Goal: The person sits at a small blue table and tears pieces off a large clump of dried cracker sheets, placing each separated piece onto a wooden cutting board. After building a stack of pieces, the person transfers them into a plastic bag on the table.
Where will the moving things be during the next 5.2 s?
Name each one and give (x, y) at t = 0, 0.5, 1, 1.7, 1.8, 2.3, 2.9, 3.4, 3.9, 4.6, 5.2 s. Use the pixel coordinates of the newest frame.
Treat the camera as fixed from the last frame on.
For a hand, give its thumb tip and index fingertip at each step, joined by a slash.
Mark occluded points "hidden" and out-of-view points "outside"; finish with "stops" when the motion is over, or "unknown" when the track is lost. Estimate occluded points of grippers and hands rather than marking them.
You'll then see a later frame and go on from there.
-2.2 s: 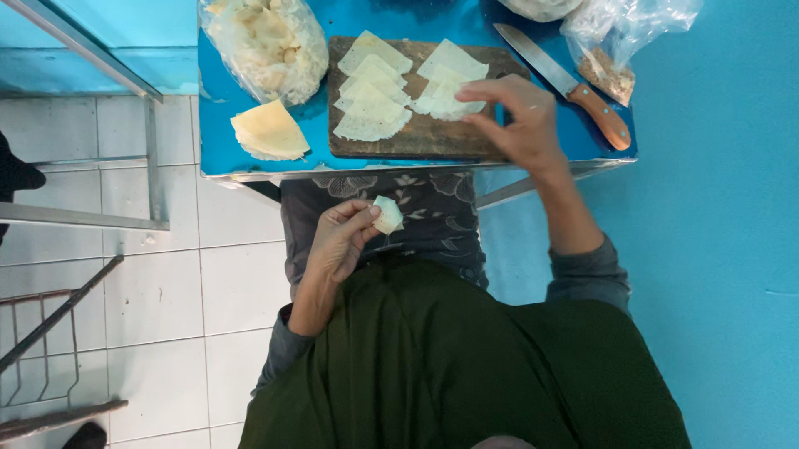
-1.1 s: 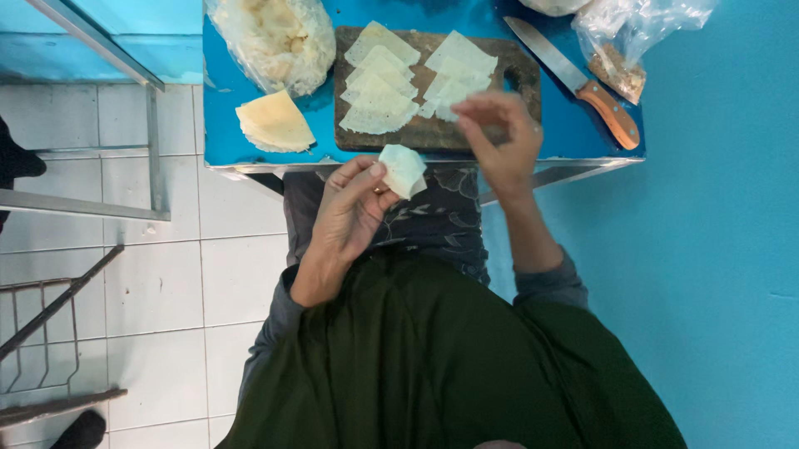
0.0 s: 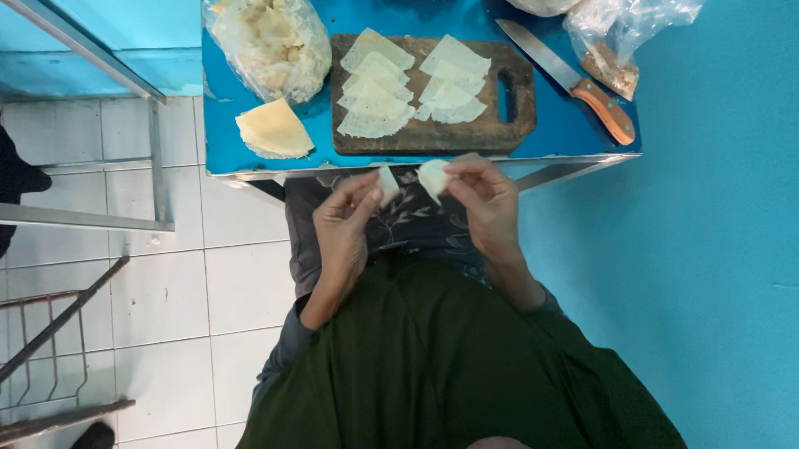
stack of pale yellow sheets: (273, 131) (273, 131) (273, 131) (273, 131) (273, 131) (273, 131) (273, 131) (273, 131) (273, 131) (376, 209) (459, 128)
thin pale sheet piece: (434, 177) (402, 190) (406, 197) (436, 114) (437, 118) (452, 120) stops
small pale sheet scrap: (387, 186) (392, 186) (401, 178) (411, 209) (408, 212) (410, 214) (415, 213) (445, 90) (379, 20) hidden hidden
left hand: (383, 197)/(377, 176) (398, 186)/(399, 173) (397, 184)/(405, 192) (403, 206)/(407, 198) (400, 208)/(404, 199) (402, 210)/(407, 201) (401, 221)/(405, 201) (330, 200)/(335, 190) (270, 151)/(227, 130) (370, 198)/(365, 191) (438, 157)/(432, 130)
right hand: (450, 185)/(449, 171) (418, 176)/(414, 151) (419, 184)/(422, 155) (454, 107)/(463, 84) (455, 112)/(465, 91) (469, 120)/(483, 97) (414, 232)/(412, 188) (452, 106)/(452, 69) (391, 29)/(378, 0) (403, 247)/(395, 238) (459, 141)/(459, 132)

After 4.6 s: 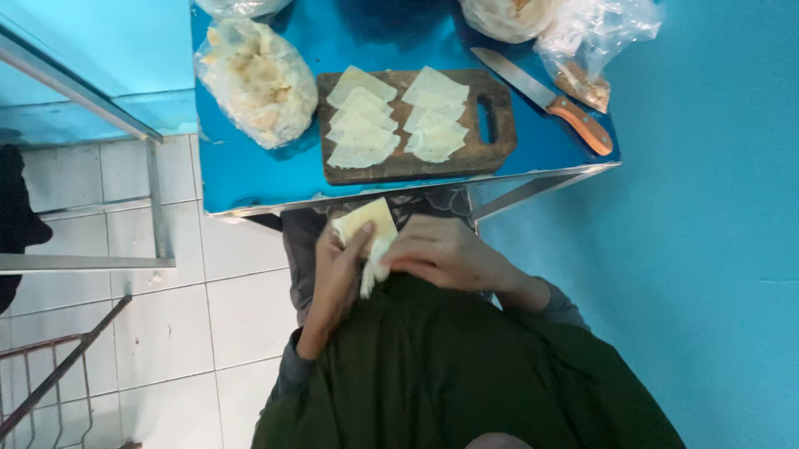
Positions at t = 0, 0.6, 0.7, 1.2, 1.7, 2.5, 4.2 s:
knife with wooden handle: (547, 101) (547, 101) (547, 101) (547, 101) (547, 101) (534, 101) (395, 10)
stack of pale yellow sheets: (368, 234) (446, 149) (431, 112) (393, 38) stops
left hand: (363, 223)/(358, 216) (424, 180)/(417, 155) (406, 167)/(392, 132) (314, 173)/(303, 159) (329, 179)/(322, 158) (318, 174)/(312, 159) (324, 175)/(316, 160)
right hand: (398, 269)/(389, 261) (444, 163)/(443, 155) (440, 128)/(438, 121) (424, 38)/(404, 8) (512, 137)/(524, 114) (548, 137)/(566, 116) (477, 16)/(480, 2)

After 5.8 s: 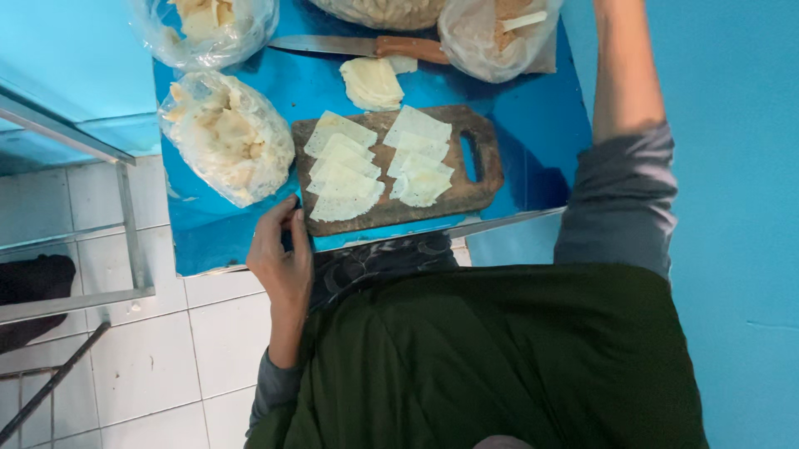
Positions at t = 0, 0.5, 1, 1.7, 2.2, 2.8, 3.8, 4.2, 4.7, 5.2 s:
wooden cutting board: (397, 168) (397, 166) (397, 166) (397, 166) (393, 152) (398, 147) stops
bag of brown filling with white spoon: (499, 32) (499, 32) (518, 54) (552, 92) stops
left hand: (297, 213)/(290, 201) (440, 90)/(422, 39) unknown

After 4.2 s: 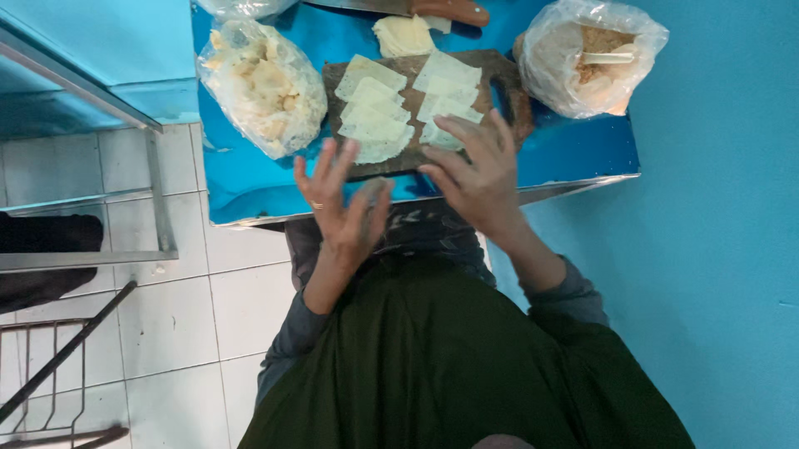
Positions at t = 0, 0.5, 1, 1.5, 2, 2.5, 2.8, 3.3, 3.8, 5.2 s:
left hand: (387, 181)/(377, 178) (264, 156)/(245, 152) (227, 156)/(202, 141) (227, 159)/(198, 149) (227, 157)/(202, 148) (349, 139)/(344, 113) (356, 137)/(349, 107) (358, 147)/(353, 113) (363, 136)/(354, 114) (237, 173)/(200, 157)

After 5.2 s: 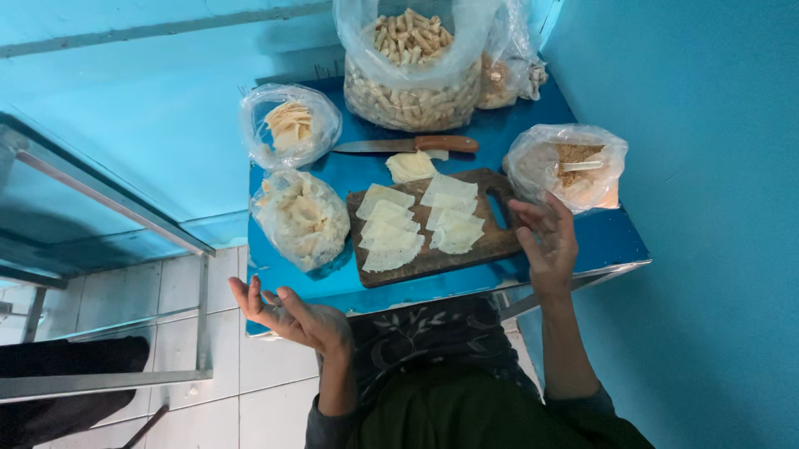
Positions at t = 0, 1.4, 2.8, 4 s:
left hand: (278, 291)/(250, 280) (395, 255)/(385, 236) (400, 254)/(391, 241) (400, 251)/(388, 245)
right hand: (520, 229)/(543, 194) (428, 227)/(384, 219) (345, 208)/(326, 212) (415, 183)/(373, 191)

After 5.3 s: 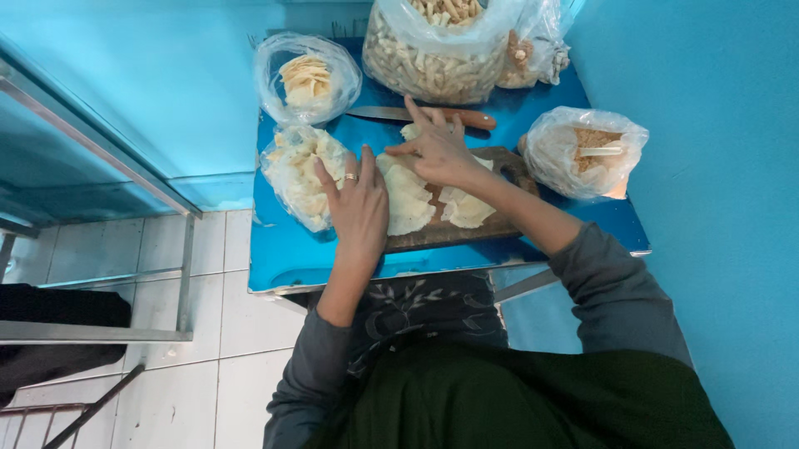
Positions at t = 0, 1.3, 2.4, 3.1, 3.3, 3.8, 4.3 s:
thin pale sheet piece: (404, 187) (404, 187) (433, 195) (425, 207) (431, 165) (410, 193) (390, 204)
left hand: (373, 180)/(367, 164) (373, 199)/(375, 178) (395, 228)/(387, 204) (397, 230)/(361, 177) (371, 210)/(358, 200) (371, 188)/(360, 171) (371, 210)/(369, 198)
right hand: (405, 158)/(386, 155) (458, 209)/(446, 189) (451, 191)/(458, 157) (433, 182)/(436, 148) (428, 154)/(433, 122) (414, 170)/(414, 126) (390, 205)/(380, 155)

